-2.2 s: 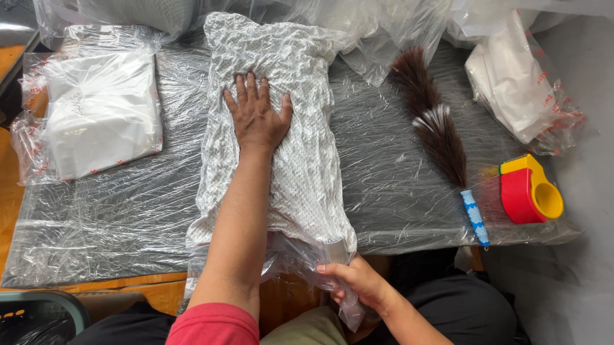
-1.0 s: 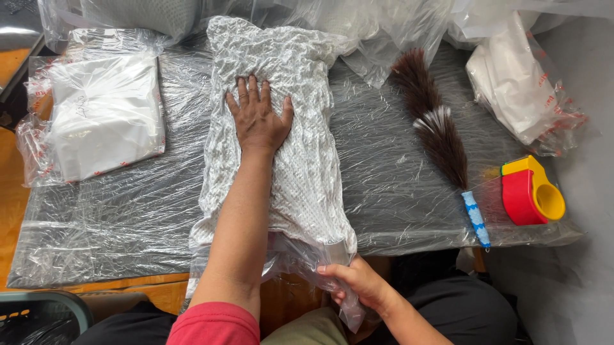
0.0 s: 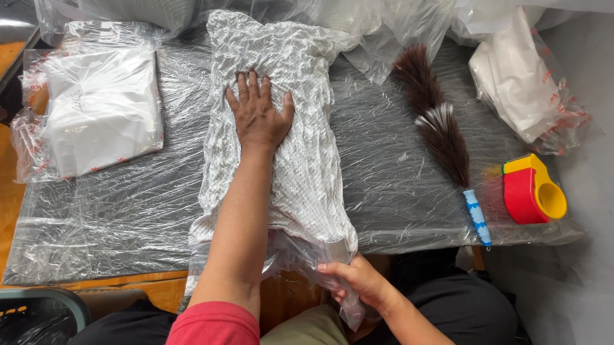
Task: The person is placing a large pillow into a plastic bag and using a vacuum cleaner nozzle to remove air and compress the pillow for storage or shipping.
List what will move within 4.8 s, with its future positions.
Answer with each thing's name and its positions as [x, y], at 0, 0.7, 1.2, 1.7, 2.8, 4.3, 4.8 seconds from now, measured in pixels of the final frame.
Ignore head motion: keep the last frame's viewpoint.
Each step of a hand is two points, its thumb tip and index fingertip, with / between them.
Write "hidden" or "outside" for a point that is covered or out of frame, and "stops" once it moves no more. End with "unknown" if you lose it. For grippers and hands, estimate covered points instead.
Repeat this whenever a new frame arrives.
white pillow in clear plastic bag: [275, 140] [280, 148] [274, 149] [273, 147] [280, 161] stops
gray vacuum nozzle with hose: [338, 253] [336, 256] [336, 253] [336, 251] [340, 266] stops
left hand: [288, 94]/[264, 80] [244, 119]/[226, 102] [250, 162]/[237, 141] [249, 160]/[240, 138] [266, 173]/[220, 152] [260, 182]/[225, 158] [260, 183]/[227, 159]
right hand: [323, 269]/[320, 267] [323, 273]/[323, 276] [321, 269]/[328, 275] [319, 264]/[329, 270] [324, 278]/[336, 285] [323, 275]/[329, 277] [321, 277]/[328, 277]

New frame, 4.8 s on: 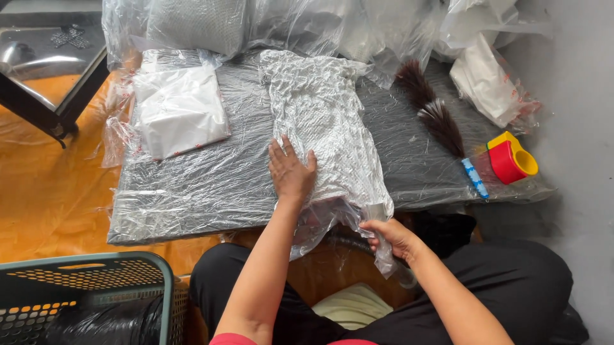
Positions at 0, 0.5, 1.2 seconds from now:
white pillow in clear plastic bag: [323, 134] [324, 133] [339, 131]

